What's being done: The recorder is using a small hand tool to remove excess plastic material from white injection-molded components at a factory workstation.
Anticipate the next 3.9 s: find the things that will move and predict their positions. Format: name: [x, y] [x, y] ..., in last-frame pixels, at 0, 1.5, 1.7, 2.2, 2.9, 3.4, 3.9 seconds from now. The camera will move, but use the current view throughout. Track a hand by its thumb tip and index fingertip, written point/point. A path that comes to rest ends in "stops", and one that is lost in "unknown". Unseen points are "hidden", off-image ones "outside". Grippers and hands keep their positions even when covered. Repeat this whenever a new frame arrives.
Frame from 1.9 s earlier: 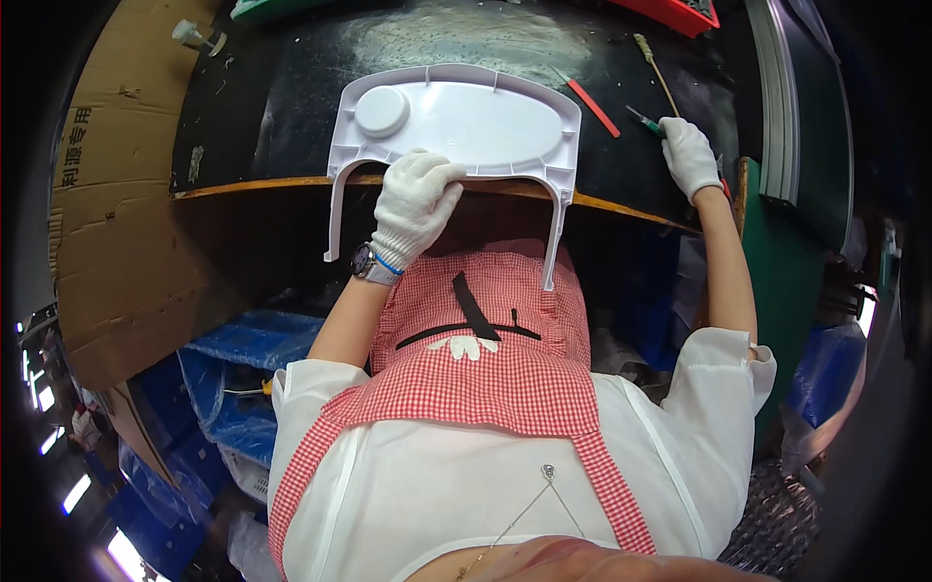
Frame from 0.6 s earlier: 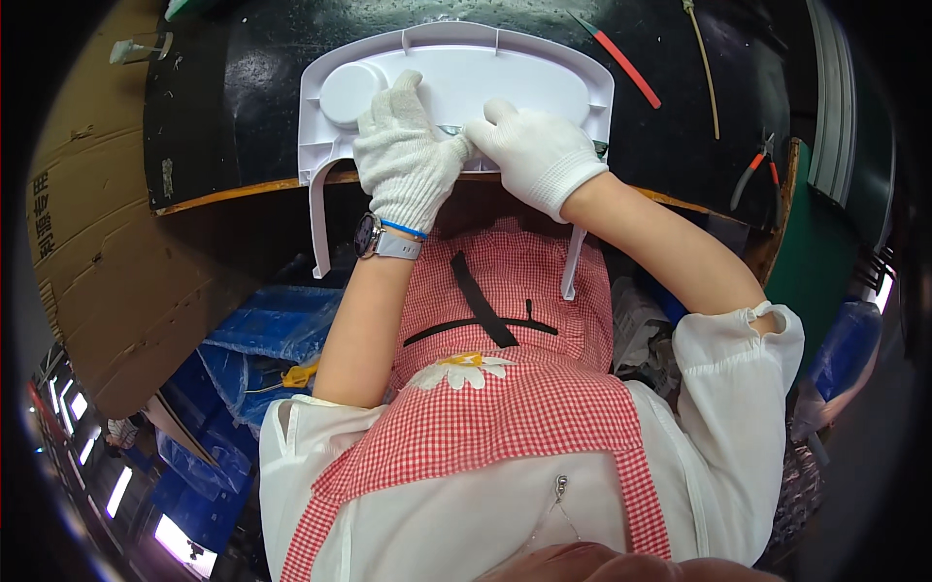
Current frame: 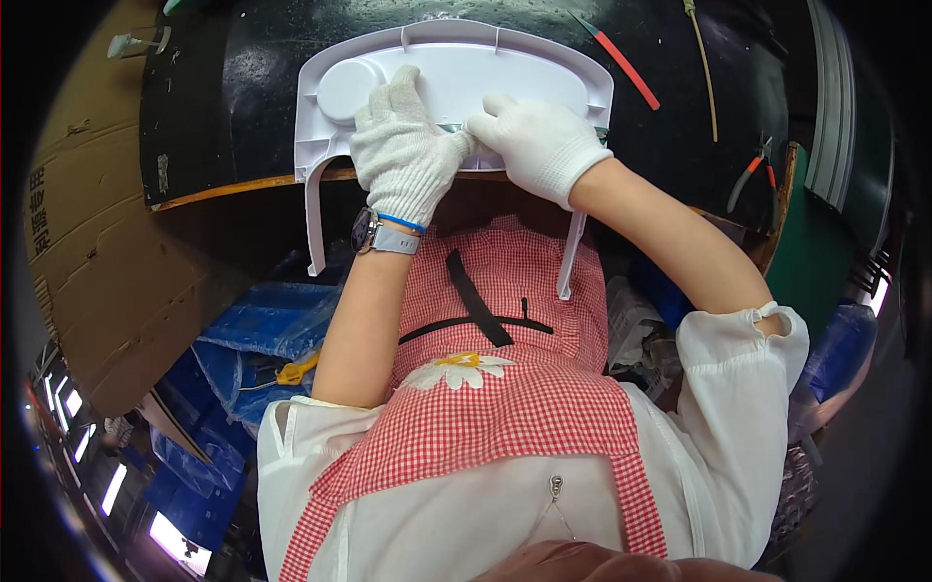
white plastic tray with two arms: [454, 90] [450, 91] [448, 72] [230, 25] [219, 62] [162, 37] [259, 119]
green trimming tool: [457, 129] hidden [732, 157] stops
red-handled knife: [622, 64] [622, 64] [622, 64] [622, 64] [622, 64] [599, 33] [468, 221]
thin wooden-handled brush: [705, 65] [705, 65] [725, 65] [564, 77] [560, 114] [704, 113] [704, 113]
left hand: [471, 132]/[407, 74] [334, 214]/[292, 182] [284, 226]/[261, 142] unknown
right hand: [504, 140]/[486, 130] [697, 105]/[706, 83] [643, 52]/[659, 35] [572, 57]/[559, 46] [569, 105]/[568, 99] [601, 41]/[599, 31] [404, 281]/[352, 183]

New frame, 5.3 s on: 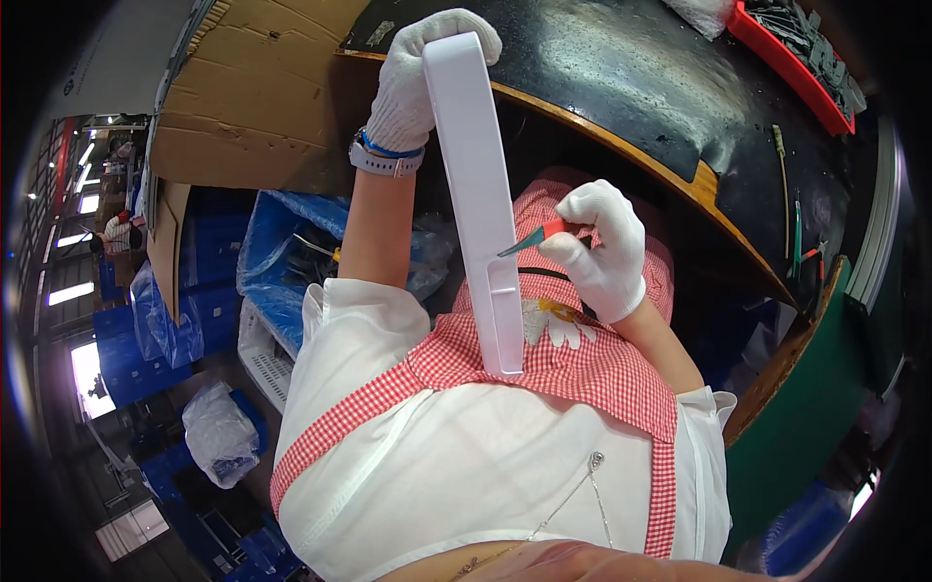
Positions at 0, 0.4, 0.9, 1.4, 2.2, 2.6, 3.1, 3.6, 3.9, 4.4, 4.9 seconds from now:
white plastic tray with two arms: [469, 160] [460, 161] [471, 162] [379, 63] [406, 129] [388, 143] [439, 126] [511, 116] [502, 127] [482, 132] [480, 123]
red-handled knife: [550, 230] [536, 206] [542, 83] [575, 141] [634, 231] [620, 251] [634, 229] [645, 222] [613, 247] [729, 160] [636, 248]
left hand: [468, 43]/[492, 54] [454, 54]/[482, 54] [467, 44]/[488, 53] [270, 5]/outside [526, 55]/[554, 47] [548, 15]/[572, 8] [602, 100]/[638, 93] [560, 137]/[596, 137] [564, 100]/[588, 102] [585, 87]/[600, 86] [581, 81]/[603, 76]
right hand: [536, 240]/[566, 212] [513, 225]/[552, 200] [538, 91]/[553, 101] [548, 154]/[556, 135] [627, 231]/[640, 195] [605, 252]/[625, 225] [617, 227]/[639, 209] [636, 223]/[635, 207] [600, 247]/[613, 228] [732, 163]/[700, 147] [626, 246]/[641, 223]

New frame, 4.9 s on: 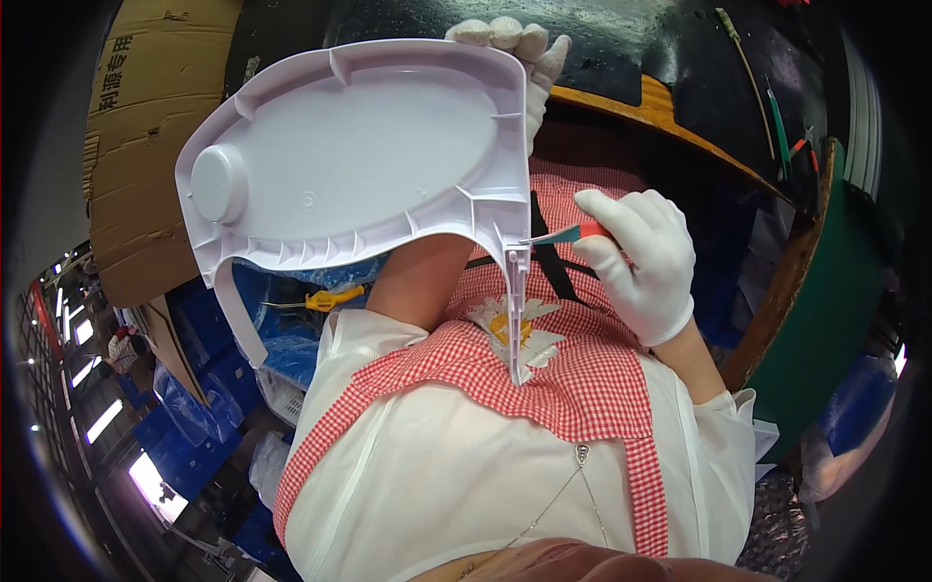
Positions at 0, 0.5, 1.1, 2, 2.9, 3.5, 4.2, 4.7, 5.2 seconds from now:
white plastic tray with two arms: [357, 157] [361, 157] [353, 51] outside [558, 4] stops
red-handled knife: [588, 230] [675, 129] [716, 105] stops
gray plastic latch strip: hidden hidden hidden hidden hidden outside [707, 101] hidden hidden
gray plastic latch strip: hidden hidden hidden hidden hidden outside outside [397, 64] [407, 67]
left hand: [447, 56]/[470, 38] [475, 67]/[503, 43] [510, 102]/[502, 78] [429, 77]/[421, 61] [464, 2]/outside outside outside [406, 57]/[420, 55] [415, 58]/[424, 59]
right hand: [574, 238]/[586, 199] [665, 134]/[663, 111] [493, 155]/[467, 102] [672, 54]/[674, 54] unknown

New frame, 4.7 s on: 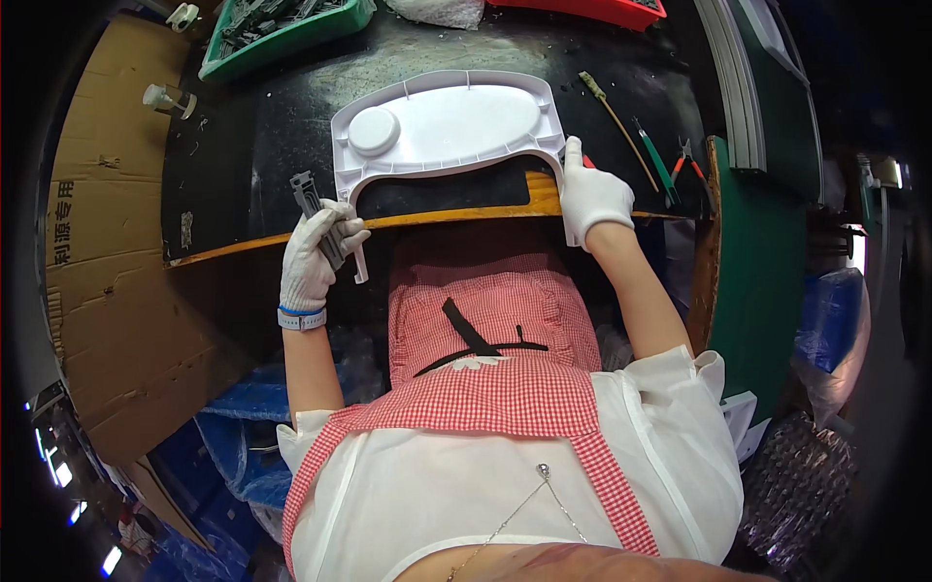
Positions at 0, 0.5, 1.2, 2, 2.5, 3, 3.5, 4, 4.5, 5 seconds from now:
white plastic tray with two arms: [449, 125] [443, 125] [444, 127] [472, 223] [473, 227] [473, 201] [528, 99] [380, 226] [723, 217] [732, 448]
gray plastic latch strip: hidden hidden hidden [579, 287] [584, 273] [588, 261] [637, 200] [583, 249] [736, 293] hidden
gray plastic latch strip: [319, 218] [329, 217] hidden hidden hidden [370, 293] [389, 170] [486, 224] [558, 268] [726, 400]
left hand: [325, 210]/[336, 206] [333, 209]/[340, 207] [370, 217]/[322, 193] [366, 277]/[384, 286] [380, 295]/[389, 299] [399, 291]/[396, 309] [362, 260]/[342, 238] [386, 277]/[354, 261] [552, 316]/[553, 235] [589, 311]/[598, 285]
right hand: [575, 181]/[577, 142] [545, 204]/[577, 143] [548, 198]/[573, 144] [589, 253]/[569, 275] [583, 276]/[567, 287] [596, 266]/[573, 293] [585, 224]/[596, 227] [558, 256]/[567, 242] [725, 292]/[721, 291] [692, 497]/[681, 499]

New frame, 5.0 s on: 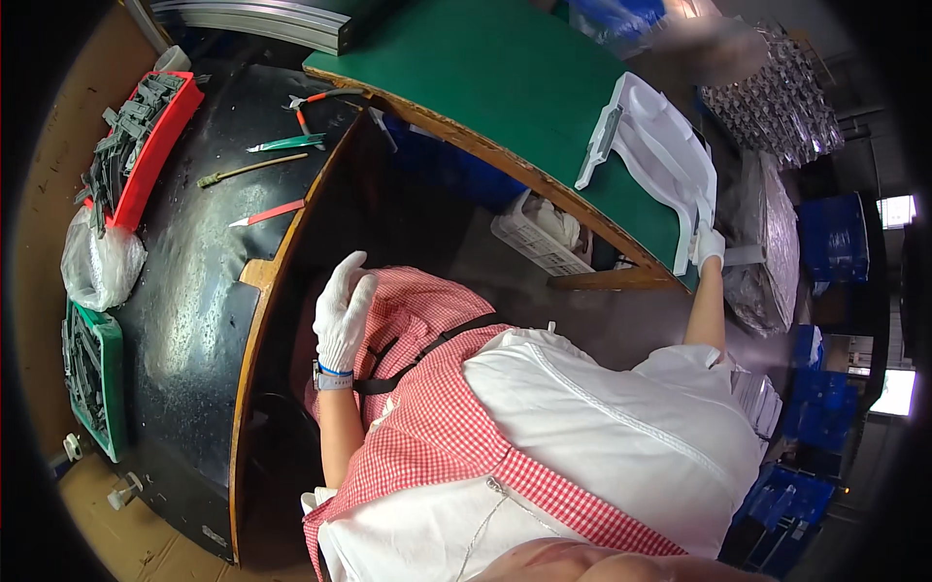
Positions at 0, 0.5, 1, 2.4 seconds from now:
gray plastic latch strip: [606, 137] [601, 144] [600, 155] [601, 157]
left hand: [370, 280]/[359, 255] [348, 292]/[344, 275] [334, 302]/[332, 289] [263, 349]/[248, 334]
right hand: [700, 217]/[696, 229] [696, 223]/[691, 236] [655, 143]/[667, 135] [249, 352]/[241, 353]

